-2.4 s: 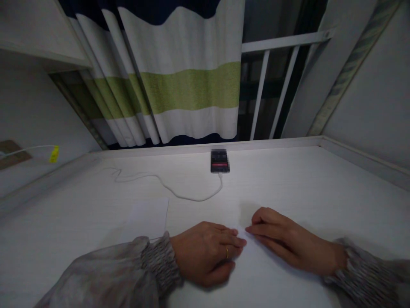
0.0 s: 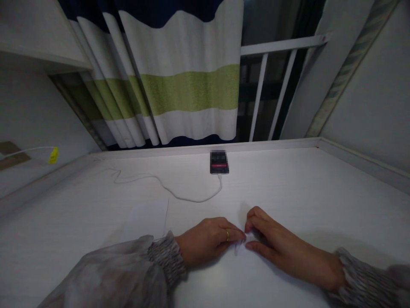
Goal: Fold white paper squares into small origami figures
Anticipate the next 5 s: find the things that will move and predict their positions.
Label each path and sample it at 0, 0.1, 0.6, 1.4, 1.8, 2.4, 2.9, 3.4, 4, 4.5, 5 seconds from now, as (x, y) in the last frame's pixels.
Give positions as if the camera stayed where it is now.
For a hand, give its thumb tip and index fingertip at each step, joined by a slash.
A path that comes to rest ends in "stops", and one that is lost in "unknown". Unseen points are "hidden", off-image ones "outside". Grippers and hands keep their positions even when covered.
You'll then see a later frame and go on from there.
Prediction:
left hand: (236, 241)/(249, 242) (238, 242)/(246, 244) (238, 246)/(246, 246) (236, 252)/(244, 253) (237, 252)/(243, 251) (246, 256)/(240, 251) (246, 257)/(241, 249) (247, 258)/(246, 243) (246, 256)/(246, 251) (242, 256)/(245, 251) (247, 241)/(243, 242)
right hand: (250, 242)/(247, 237) (251, 242)/(248, 236) (248, 235)/(250, 237) (247, 235)/(251, 240) (246, 235)/(251, 240) (247, 236)/(248, 239) (247, 236)/(249, 240) (251, 233)/(249, 236) stops

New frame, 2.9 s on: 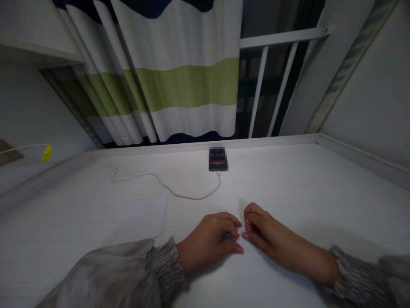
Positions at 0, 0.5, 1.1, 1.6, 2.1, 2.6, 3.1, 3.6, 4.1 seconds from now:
left hand: (244, 254)/(240, 246) (246, 255)/(245, 240) (245, 253)/(245, 248) (240, 253)/(244, 248) (246, 238)/(242, 239) (246, 251)/(243, 244) (240, 256)/(238, 241) (241, 258)/(239, 237) (237, 233)/(238, 221)
right hand: (246, 232)/(248, 236) (250, 230)/(247, 233) (251, 227)/(249, 229) (248, 229)/(246, 232) (249, 229)/(247, 233) (248, 229)/(247, 232) (249, 229)/(246, 230) (242, 228)/(244, 226) (243, 232)/(247, 222)

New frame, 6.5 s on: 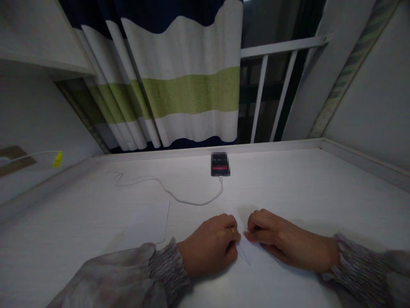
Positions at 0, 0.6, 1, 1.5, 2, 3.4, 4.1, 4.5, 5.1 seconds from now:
folded white origami paper: (244, 245) (244, 245) (245, 245) (244, 244) (245, 246) (246, 243) (250, 239) (250, 235) (253, 246)
left hand: (232, 246)/(241, 247) (237, 243)/(239, 244) (235, 242)/(236, 246) (234, 243)/(236, 244) (239, 244)/(233, 246) (247, 251)/(247, 238) (256, 243)/(244, 235) (250, 237)/(244, 219) (251, 244)/(242, 236)
right hand: (254, 240)/(251, 249) (260, 240)/(253, 248) (258, 243)/(244, 243) (259, 238)/(250, 246) (255, 242)/(252, 247) (248, 236)/(247, 241) (245, 219)/(249, 227) (253, 224)/(250, 226) (257, 241)/(260, 237)

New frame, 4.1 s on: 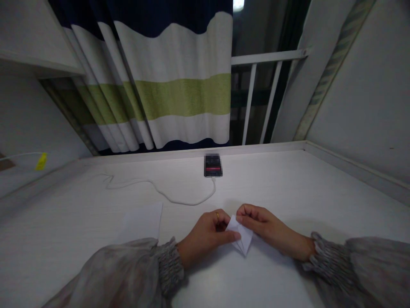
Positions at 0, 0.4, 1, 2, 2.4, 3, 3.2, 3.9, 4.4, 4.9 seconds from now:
folded white origami paper: (240, 234) (239, 230) (242, 239) (237, 236) (240, 239) (239, 235) (238, 233) (231, 229) (232, 224) (229, 221)
left hand: (244, 237)/(234, 230) (239, 231)/(234, 216) (240, 237)/(232, 231) (234, 229)/(237, 224) (241, 244)/(239, 231) (239, 233)/(239, 221) (240, 239)/(238, 221) (234, 236)/(234, 209) (233, 232)/(232, 209) (230, 230)/(232, 212)
right hand: (235, 216)/(239, 223) (241, 219)/(239, 222) (245, 235)/(249, 232) (249, 237)/(243, 242) (250, 241)/(245, 246) (247, 235)/(247, 243) (245, 233)/(246, 243) (240, 235)/(234, 229) (239, 230)/(232, 229) (236, 223)/(230, 220)

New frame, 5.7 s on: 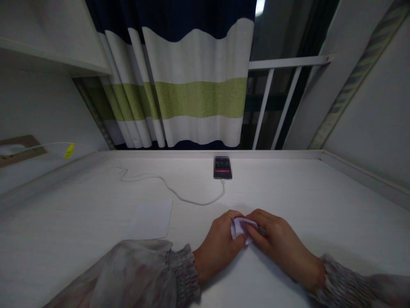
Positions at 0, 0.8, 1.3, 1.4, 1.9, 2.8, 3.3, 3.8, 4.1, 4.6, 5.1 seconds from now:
folded white origami paper: (242, 229) (246, 232) (249, 234) (250, 235) (249, 239) (249, 235) stops
left hand: (245, 238)/(246, 221) (248, 243)/(249, 220) (248, 240)/(247, 219) (249, 242)/(247, 221) (250, 226)/(246, 222) (251, 230)/(247, 224) (251, 227)/(247, 224) (248, 225)/(245, 226) stops
right hand: (247, 223)/(242, 228) (247, 225)/(242, 227) (249, 225)/(238, 222) (250, 225)/(239, 225) (253, 227)/(247, 235) (255, 221)/(252, 230) (258, 226)/(250, 228) (254, 222)/(246, 224) (253, 221)/(245, 221) (257, 220)/(246, 221) (252, 218)/(250, 226)

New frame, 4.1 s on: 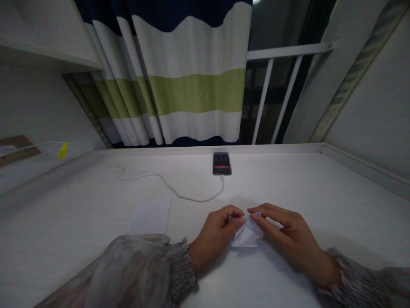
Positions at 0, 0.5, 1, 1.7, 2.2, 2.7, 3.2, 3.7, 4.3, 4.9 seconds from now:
folded white origami paper: (247, 231) (248, 232) (247, 232) (251, 229) (248, 236) (243, 221) (240, 223) stops
left hand: (245, 220)/(245, 222) (245, 220)/(246, 224) (247, 221)/(247, 222) (252, 231)/(254, 218) (250, 224)/(250, 225) (244, 213)/(238, 214) (246, 215)/(244, 217) (244, 212)/(243, 219) (243, 211)/(243, 219) (245, 214)/(246, 222)
right hand: (253, 217)/(244, 217) (257, 216)/(245, 217) (251, 214)/(249, 222) (254, 211)/(252, 219) (250, 220)/(247, 223) (254, 211)/(243, 216) (249, 218)/(238, 215) (248, 218)/(237, 215) (247, 218)/(238, 214) (246, 217)/(240, 215)

